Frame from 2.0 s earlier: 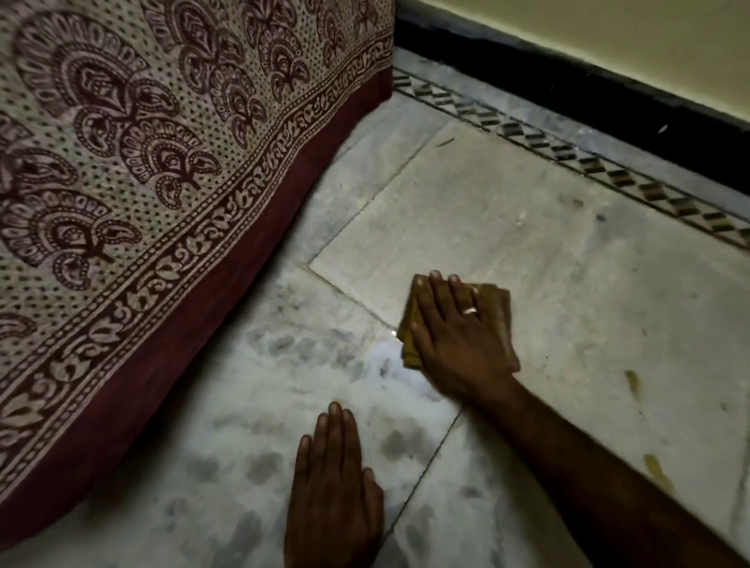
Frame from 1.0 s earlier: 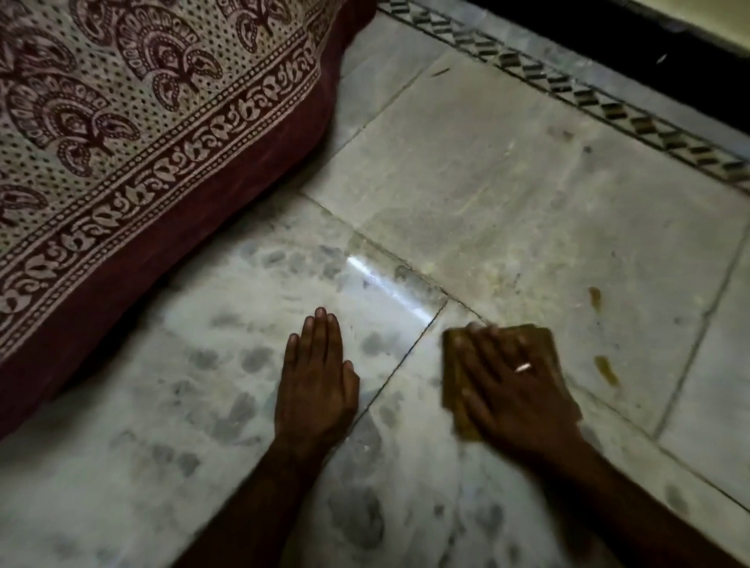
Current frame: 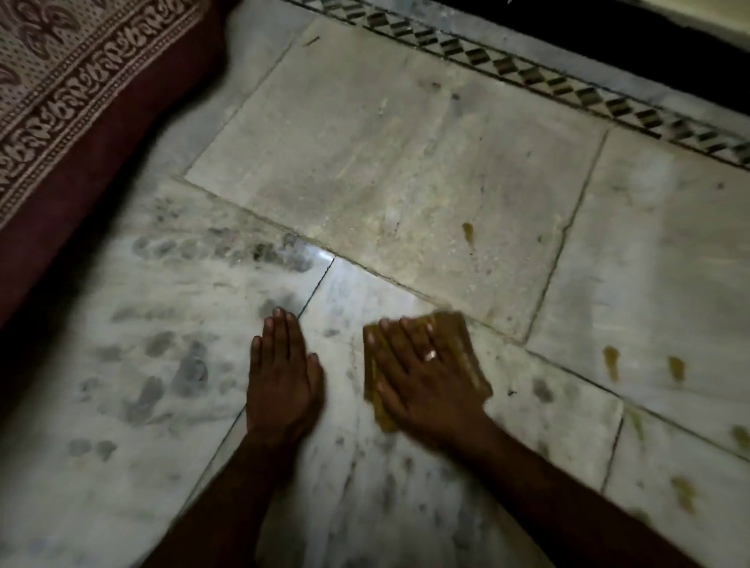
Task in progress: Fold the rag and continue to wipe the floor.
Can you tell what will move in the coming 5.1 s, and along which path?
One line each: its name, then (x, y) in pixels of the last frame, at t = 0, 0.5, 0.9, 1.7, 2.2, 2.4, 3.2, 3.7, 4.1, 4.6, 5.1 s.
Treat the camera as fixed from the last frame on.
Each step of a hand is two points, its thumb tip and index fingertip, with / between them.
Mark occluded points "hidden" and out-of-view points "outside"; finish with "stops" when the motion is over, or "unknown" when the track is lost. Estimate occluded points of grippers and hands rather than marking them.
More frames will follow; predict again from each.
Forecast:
mustard patterned rag: (424, 367) (456, 353) (534, 290) (489, 321) (478, 318) (507, 396) (601, 463) outside outside outside outside
left hand: (310, 357)/(288, 319) (379, 315)/(365, 276) (403, 260)/(393, 223) (399, 260)/(394, 223) (408, 289)/(404, 251) (407, 324)/(406, 282) (437, 437)/(435, 384) (472, 479)/(472, 423) (500, 502)/(502, 443) (535, 492)/(530, 428) (576, 470)/(580, 414)
right hand: (388, 372)/(384, 329) (420, 352)/(423, 310) (501, 277)/(519, 241) (457, 325)/(457, 283) (441, 312)/(448, 274) (472, 395)/(474, 350) (559, 443)/(580, 399) outside/(597, 560) (585, 542)/(607, 493) outside outside

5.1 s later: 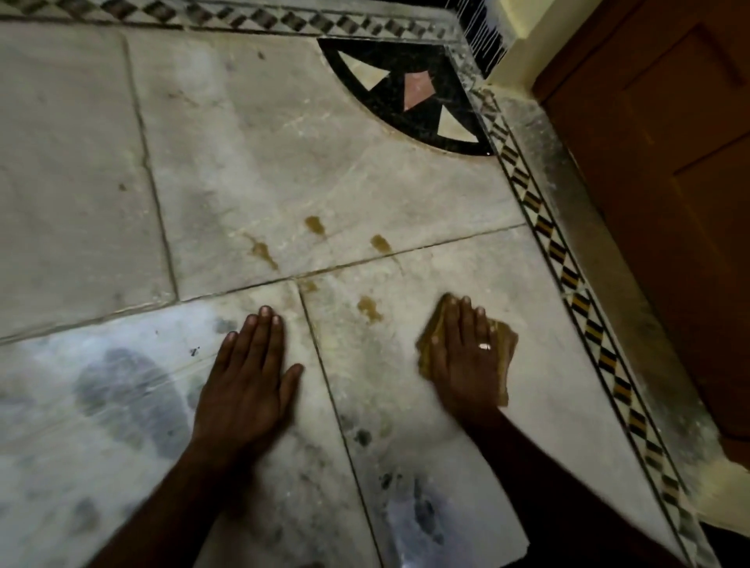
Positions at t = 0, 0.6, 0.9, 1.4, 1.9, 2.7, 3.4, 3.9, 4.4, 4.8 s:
mustard patterned rag: (468, 349) (441, 342) (376, 355) (437, 263) (419, 277) (314, 226) (199, 251) (120, 224) (284, 285) (333, 295)
left hand: (291, 364)/(270, 318) (289, 354)/(265, 310) (288, 349)/(264, 308) (280, 316)/(246, 278) (234, 268)/(200, 230) (214, 278)/(177, 240) (113, 308)/(78, 271) (75, 320)/(32, 283) (118, 342)/(91, 298) (244, 351)/(227, 310)
right hand: (441, 338)/(458, 307) (415, 335)/(423, 300) (342, 365)/(337, 319) (411, 248)/(426, 220) (392, 268)/(405, 234) (277, 227)/(280, 190) (157, 265)/(140, 223) (75, 240)/(56, 194) (254, 306)/(234, 267) (327, 346)/(320, 293)

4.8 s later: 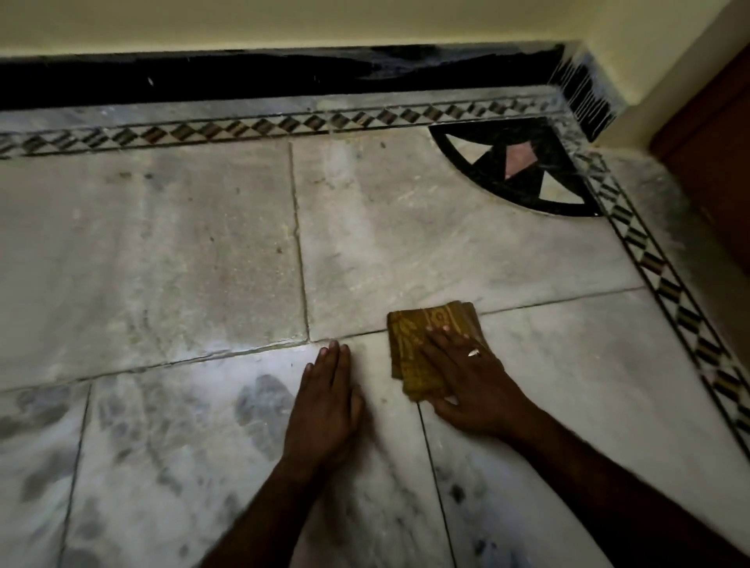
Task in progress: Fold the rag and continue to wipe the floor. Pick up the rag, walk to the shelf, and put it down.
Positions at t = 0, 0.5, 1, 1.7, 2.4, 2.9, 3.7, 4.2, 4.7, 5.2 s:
mustard patterned rag: (435, 348) (436, 347) (459, 339) (466, 319) (405, 331) (421, 304) (386, 279) (284, 21) hidden hidden
left hand: (358, 390)/(345, 352) (405, 358)/(403, 357) (445, 328)/(445, 318) (462, 274)/(462, 265) (385, 318)/(349, 231) (374, 266)/(375, 268) (363, 279)/(366, 237) (225, 25)/outside unknown
right hand: (427, 396)/(422, 344) (457, 325)/(447, 329) (468, 350)/(465, 309) (580, 226)/(484, 267) (453, 330)/(453, 274) (463, 289)/(478, 276) (405, 269)/(414, 241) (339, 17)/outside unknown

